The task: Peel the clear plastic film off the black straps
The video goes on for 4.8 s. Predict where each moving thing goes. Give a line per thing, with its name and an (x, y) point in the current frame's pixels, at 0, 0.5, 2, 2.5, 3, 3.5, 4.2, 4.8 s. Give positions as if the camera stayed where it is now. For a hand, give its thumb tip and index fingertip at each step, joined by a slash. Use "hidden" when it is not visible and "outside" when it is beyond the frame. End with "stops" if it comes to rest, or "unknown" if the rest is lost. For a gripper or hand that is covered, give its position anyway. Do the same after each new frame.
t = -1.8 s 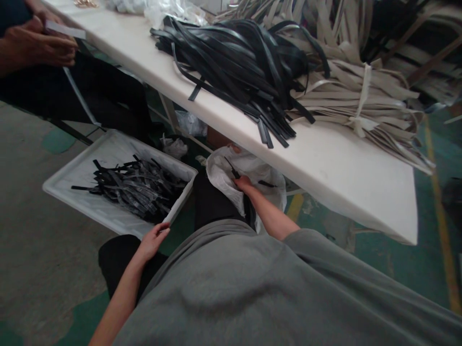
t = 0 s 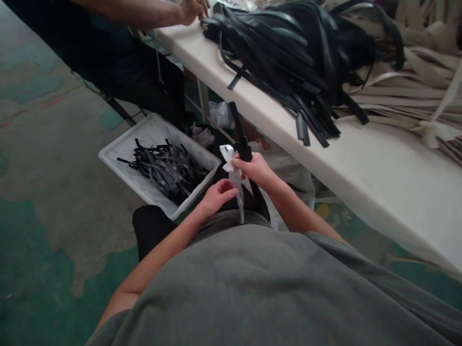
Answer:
bunch of black straps: (245, 154) (222, 144) (194, 177) (195, 186) (195, 191) (195, 192) (202, 180) (198, 178)
clear plastic sleeve: (234, 177) (216, 177) (168, 194) (171, 194) (171, 197) (171, 198) (159, 191) (153, 182)
left hand: (237, 189)/(236, 184) (224, 189)/(220, 187) (162, 188)/(165, 193) (175, 191)/(176, 197) (175, 193)/(175, 199) (176, 195)/(177, 200) (170, 187)/(170, 193) (180, 183)/(179, 187)
right hand: (230, 161)/(233, 165) (211, 154)/(213, 157) (184, 192)/(192, 192) (189, 192)/(192, 191) (193, 197)/(192, 195) (194, 197)/(193, 196) (194, 192)/(188, 183) (192, 187)/(186, 174)

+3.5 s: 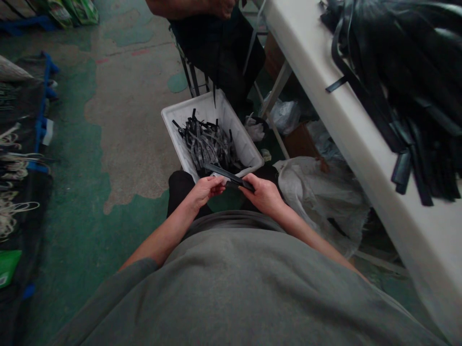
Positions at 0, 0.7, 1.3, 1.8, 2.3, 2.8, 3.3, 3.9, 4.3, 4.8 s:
bunch of black straps: (243, 184) (260, 176) (257, 173) (254, 171) (261, 177) (252, 172) (258, 183) (260, 201) (254, 191) (276, 142)
clear plastic sleeve: (218, 178) (211, 167) (211, 156) (213, 159) (215, 165) (221, 168) (221, 169) (227, 189) (206, 192) (234, 219)
black strap: hidden (236, 177) (239, 173) (237, 176) (240, 178) (241, 182) (240, 176) (236, 207) (215, 210) (229, 221)
left hand: (225, 178)/(222, 182) (223, 168)/(219, 173) (235, 169)/(231, 172) (237, 173)/(233, 176) (235, 172)/(230, 176) (240, 177)/(236, 178) (234, 175)/(228, 178) (211, 151)/(221, 155) (197, 137)/(201, 136) (232, 181)/(238, 181)
right hand: (241, 187)/(240, 186) (249, 184)/(243, 172) (248, 178)/(244, 163) (246, 179)/(244, 164) (247, 181)/(245, 166) (245, 179)/(242, 165) (249, 187)/(245, 184) (249, 206)/(248, 210) (244, 199)/(239, 199) (261, 148)/(252, 149)

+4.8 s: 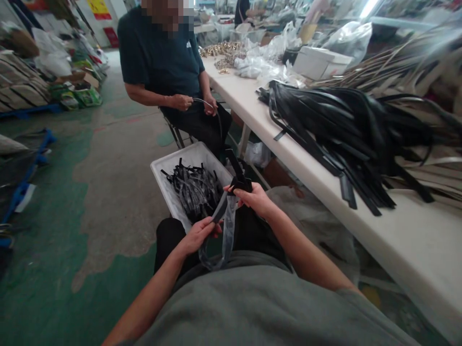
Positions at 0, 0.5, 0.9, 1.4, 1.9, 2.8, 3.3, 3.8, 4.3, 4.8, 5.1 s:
bunch of black straps: (243, 184) (262, 183) (284, 206) (251, 228) (274, 222) (308, 212) (287, 174) (241, 173) (224, 209) (224, 211) (217, 210)
clear plastic sleeve: (221, 261) (223, 248) (209, 249) hidden hidden hidden hidden hidden hidden hidden hidden
black strap: (217, 265) (234, 214) (228, 239) hidden hidden hidden hidden hidden hidden hidden hidden
clear plastic sleeve: hidden hidden hidden hidden hidden (293, 215) (261, 200) (225, 207) (203, 218) (198, 216) (204, 216)
left hand: (215, 221)/(222, 220) (231, 231)/(230, 234) (205, 222)/(206, 224) (175, 181)/(170, 178) (207, 224)/(204, 219) (226, 222)/(227, 227) (226, 249)/(228, 209) (227, 235)/(227, 232) (198, 216)/(198, 220) (198, 209)/(199, 215) (204, 211)/(204, 216)
right hand: (232, 190)/(226, 191) (246, 190)/(241, 188) (266, 209)/(263, 205) (249, 231)/(244, 228) unknown

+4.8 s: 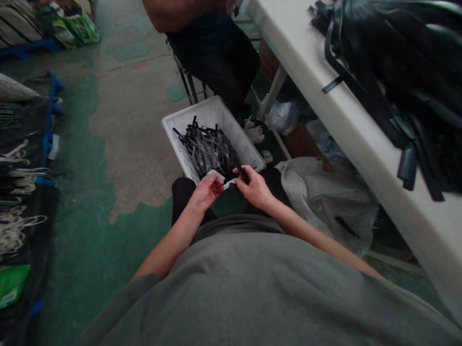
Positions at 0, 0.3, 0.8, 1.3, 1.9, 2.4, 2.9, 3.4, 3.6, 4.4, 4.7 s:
bunch of black straps: (244, 176) (236, 174) (231, 172) (254, 186) (256, 182) (247, 180) (254, 178) (260, 183) (256, 173) (277, 212) (277, 159)
clear plastic sleeve: (216, 179) (221, 179) (222, 180) (217, 176) (200, 172) (202, 169) (218, 173) (219, 174) (227, 177) (223, 197) (233, 223)
black strap: hidden hidden hidden (237, 184) (236, 183) (232, 178) (240, 182) (241, 184) (242, 185) (228, 203) (233, 223)
left hand: (215, 172)/(216, 178) (222, 174)/(221, 180) (229, 180)/(226, 184) (223, 175)/(220, 179) (229, 177)/(227, 180) (233, 177)/(231, 180) (234, 176)/(231, 179) (232, 177)/(229, 180) (235, 178)/(233, 181) (189, 142)/(194, 138) (225, 165)/(230, 163)
right hand: (237, 179)/(234, 173) (236, 180)/(232, 166) (237, 183)/(232, 162) (245, 188)/(249, 195) (246, 187)/(239, 174) (245, 185)/(238, 170) (248, 185)/(242, 169) (249, 186)/(243, 178) (247, 178)/(242, 172) (267, 222)/(267, 225) (263, 168)/(252, 166)

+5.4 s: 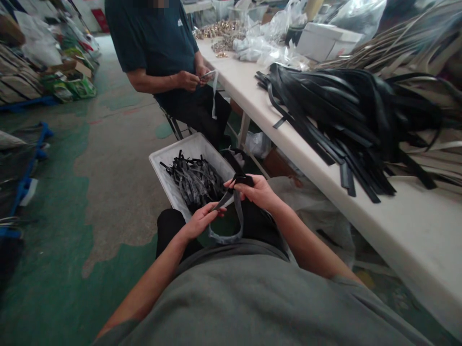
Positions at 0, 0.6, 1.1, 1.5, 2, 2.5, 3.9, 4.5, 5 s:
bunch of black straps: (244, 180) (293, 172) (268, 243) (313, 224) (316, 220) hidden (234, 139) (209, 198) (218, 191)
clear plastic sleeve: (230, 238) (239, 246) (192, 179) hidden hidden hidden hidden hidden hidden
black strap: (230, 238) (249, 236) (189, 173) hidden hidden hidden hidden hidden hidden
clear plastic sleeve: hidden hidden hidden hidden hidden hidden (214, 184) (198, 206) (213, 211)
left hand: (222, 211)/(226, 206) (227, 226)/(227, 231) (180, 162)/(176, 160) (202, 203)/(200, 201) (215, 221)/(212, 217) (214, 224)/(211, 221) (211, 226)/(209, 221) (200, 192)/(198, 188) (217, 211)/(217, 211)
right hand: (231, 187)/(225, 187) (272, 177)/(267, 175) (263, 243)/(257, 239) (303, 223)/(305, 231) (306, 221)/(305, 225) unknown

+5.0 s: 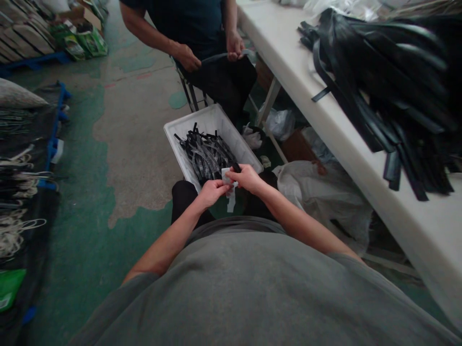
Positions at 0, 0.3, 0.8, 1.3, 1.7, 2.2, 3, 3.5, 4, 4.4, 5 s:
bunch of black straps: (236, 168) (243, 180) (249, 173) (242, 179) (254, 186) (252, 186) (260, 187) (239, 187) (245, 175) (251, 181) hidden
clear plastic sleeve: (229, 187) (221, 191) (219, 182) (226, 183) (208, 173) (212, 177) (212, 183) (207, 170) (207, 172) (208, 166) hidden
left hand: (234, 188)/(232, 188) (217, 171)/(217, 174) (219, 170)/(219, 172) (225, 174)/(223, 177) (208, 163)/(209, 169) (215, 169)/(214, 173) (214, 170)/(211, 174) (222, 174)/(219, 178) (220, 171)/(218, 177) (221, 170)/(217, 175) unknown
right hand: (225, 173)/(229, 175) (239, 170)/(234, 183) (235, 178)/(236, 181) (237, 172)/(232, 184) (242, 186)/(246, 191) (243, 184)/(245, 185) (246, 189)/(253, 198) (233, 194)/(230, 177) (249, 177)/(242, 180) (246, 182)/(244, 184) (251, 189)/(248, 188)

